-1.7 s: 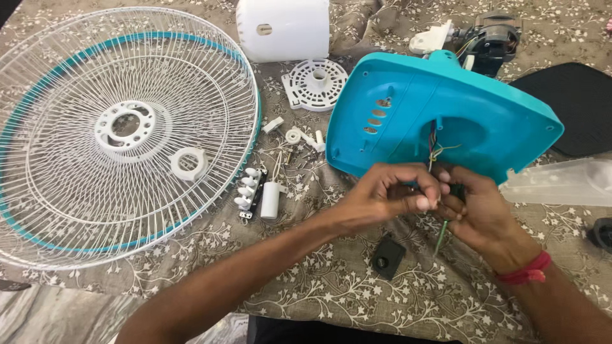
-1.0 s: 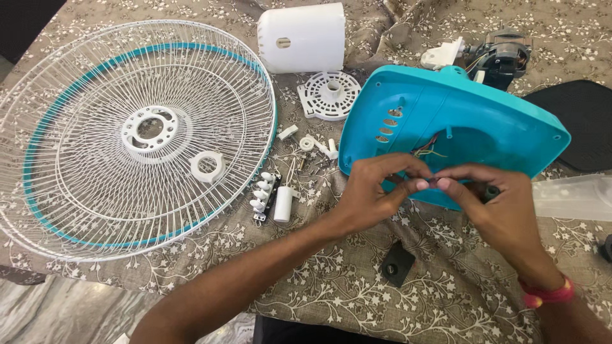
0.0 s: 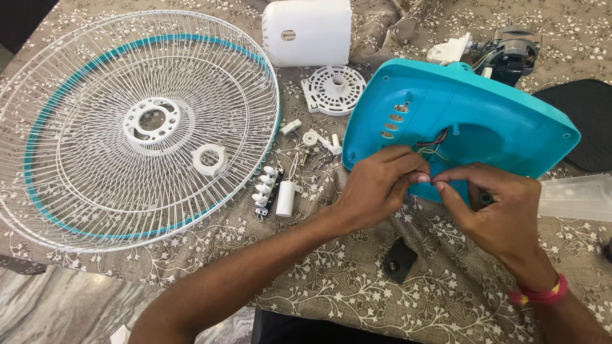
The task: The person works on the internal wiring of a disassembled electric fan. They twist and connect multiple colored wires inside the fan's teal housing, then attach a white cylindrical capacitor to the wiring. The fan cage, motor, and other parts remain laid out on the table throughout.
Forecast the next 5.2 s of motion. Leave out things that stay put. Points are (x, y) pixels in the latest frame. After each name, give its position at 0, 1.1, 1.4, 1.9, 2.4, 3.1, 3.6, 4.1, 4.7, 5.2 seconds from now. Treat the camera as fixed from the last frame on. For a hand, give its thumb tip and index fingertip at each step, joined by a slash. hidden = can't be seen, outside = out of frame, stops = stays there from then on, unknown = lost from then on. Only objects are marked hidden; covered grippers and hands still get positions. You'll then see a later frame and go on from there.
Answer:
bundle of colored wires: (432, 148) (431, 149) (431, 149) (435, 151) (435, 155) (436, 155) (440, 160) stops
green-handled knife: (486, 198) (484, 194) (481, 194) (471, 193) (486, 193) hidden hidden hidden hidden hidden
left hand: (422, 178)/(424, 171) (420, 182)/(425, 176) (420, 182)/(425, 176) (412, 190)/(432, 183) (439, 203)/(441, 180) (444, 207)/(443, 195) (428, 212)/(433, 195) (415, 216)/(431, 210) (410, 207)/(428, 203) (408, 204)/(419, 194)
right hand: (440, 185)/(442, 176) (440, 190)/(440, 183) (439, 190)/(440, 184) (440, 193)/(435, 186) (452, 180)/(451, 174) (473, 160)/(458, 160) (560, 161)/(531, 191) (528, 187)/(512, 203) (508, 185)/(501, 205) (496, 165)/(499, 199)

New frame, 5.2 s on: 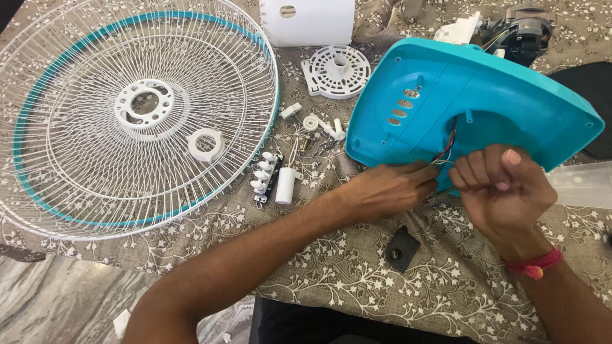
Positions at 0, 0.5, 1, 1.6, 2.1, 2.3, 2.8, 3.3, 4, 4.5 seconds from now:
left hand: (412, 194)/(424, 184) (412, 198)/(429, 181) (405, 202)/(420, 184) (410, 203)/(422, 188) (412, 202)/(420, 190) (410, 202)/(418, 189) (408, 204)/(419, 191) (412, 210)/(423, 193) (401, 191)/(419, 182) (418, 190)/(419, 185)
right hand: (509, 155)/(509, 190) (499, 155)/(502, 193) (497, 155)/(501, 192) (497, 156)/(501, 192) (491, 158)/(497, 193) (496, 157)/(501, 194) (490, 156)/(499, 193) (465, 159)/(477, 192) (449, 177)/(462, 205) (479, 175)/(489, 204)

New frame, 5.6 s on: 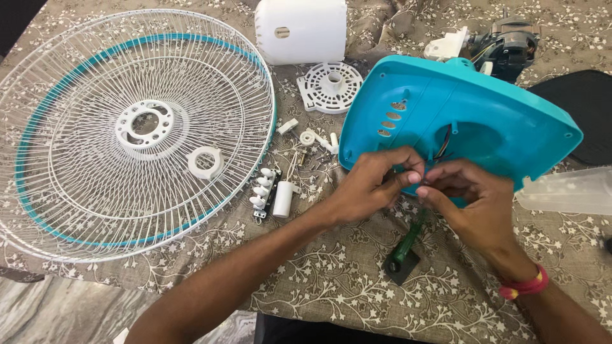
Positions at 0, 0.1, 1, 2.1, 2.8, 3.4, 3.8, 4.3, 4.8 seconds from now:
left hand: (413, 178)/(414, 178) (421, 177)/(420, 174) (423, 192)/(420, 198) (416, 192)/(419, 193) (419, 185)/(420, 185) (418, 190)/(419, 183) (423, 195)/(420, 187) (426, 195)/(421, 189) (417, 190)/(416, 183)
right hand: (424, 190)/(429, 177) (424, 186)/(427, 177) (430, 194)/(424, 193) (432, 180)/(430, 187) (438, 168)/(428, 190) (433, 182)/(431, 179) (434, 179)/(434, 180) (435, 171)/(443, 196) (430, 183)/(433, 172)

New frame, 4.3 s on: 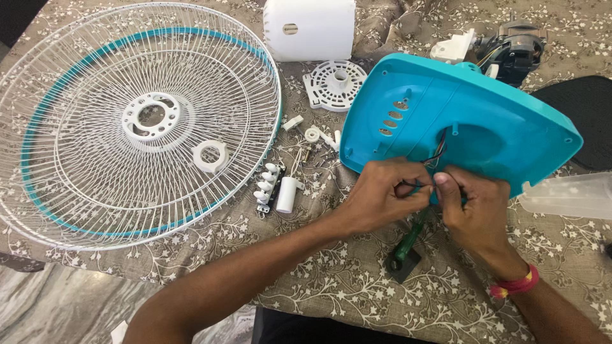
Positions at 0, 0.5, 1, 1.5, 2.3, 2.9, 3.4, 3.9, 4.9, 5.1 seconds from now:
left hand: (428, 193)/(423, 187) (419, 188)/(418, 181) (418, 186)/(416, 180) (422, 181)/(423, 175) (425, 188)/(424, 182) (426, 190)/(424, 182) (427, 199)/(427, 191) (427, 189)/(430, 185) (426, 195)/(425, 189) (423, 195)/(428, 190)
right hand: (437, 170)/(445, 195) (432, 181)/(435, 170) (448, 167)/(443, 177) (445, 177)/(440, 168) (445, 180)/(435, 188) (436, 185)/(440, 177) (438, 190)/(436, 186) (461, 182)/(449, 185) (441, 187)/(475, 171) (443, 187)/(480, 178)

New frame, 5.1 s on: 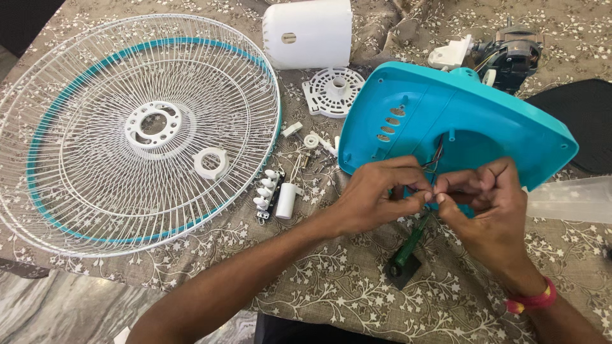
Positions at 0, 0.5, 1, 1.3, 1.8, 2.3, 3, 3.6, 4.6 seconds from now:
bundle of colored wires: (432, 165) (433, 168) (432, 166) (435, 166) (445, 167) (443, 167) (439, 166) (432, 166) (441, 170)
left hand: (422, 200)/(427, 195) (419, 180)/(421, 184) (423, 190)/(424, 188) (423, 197)/(424, 191) (409, 188)/(424, 148) (412, 171)/(420, 160) (420, 188)/(426, 180) (409, 186)/(415, 178) (416, 198)/(415, 177)
right hand: (443, 192)/(478, 183) (467, 176)/(484, 163) (439, 193)/(459, 174) (440, 188)/(459, 177) (464, 181)/(481, 175) (457, 180)/(478, 170) (436, 187)/(440, 181) (461, 171)/(447, 184) (434, 246)/(427, 232)

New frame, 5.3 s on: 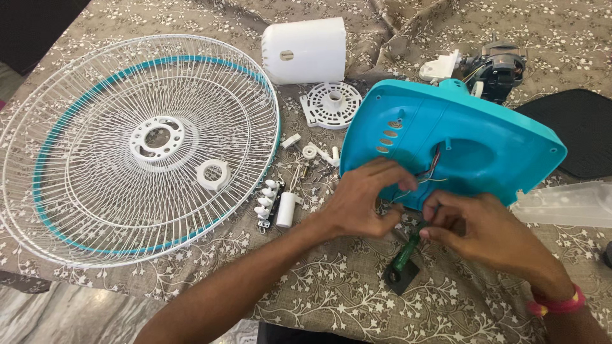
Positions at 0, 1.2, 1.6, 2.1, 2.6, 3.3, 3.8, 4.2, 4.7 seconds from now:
bundle of colored wires: (427, 177) (441, 187) (441, 187) (441, 187) (441, 187) (441, 187) (441, 187) (441, 187) (439, 175)
white cylindrical capacitor: (286, 209) hidden hidden (346, 210) (369, 192) (378, 208) (379, 221) (378, 211) (372, 201)
left hand: (393, 208)/(411, 188) (320, 197)/(304, 189) (293, 210)/(292, 193) (369, 204)/(363, 203) (380, 183)/(402, 178) (411, 208)/(424, 175) (394, 232)/(403, 227) (407, 215)/(402, 209) (400, 199)/(404, 187)
right hand: (419, 234)/(429, 224) (435, 228)/(435, 202) (431, 232)/(423, 201) (438, 215)/(435, 198) (449, 203)/(451, 184) (426, 211)/(429, 183) (430, 225)/(426, 219) (447, 204)/(448, 177) (420, 200)/(418, 190)

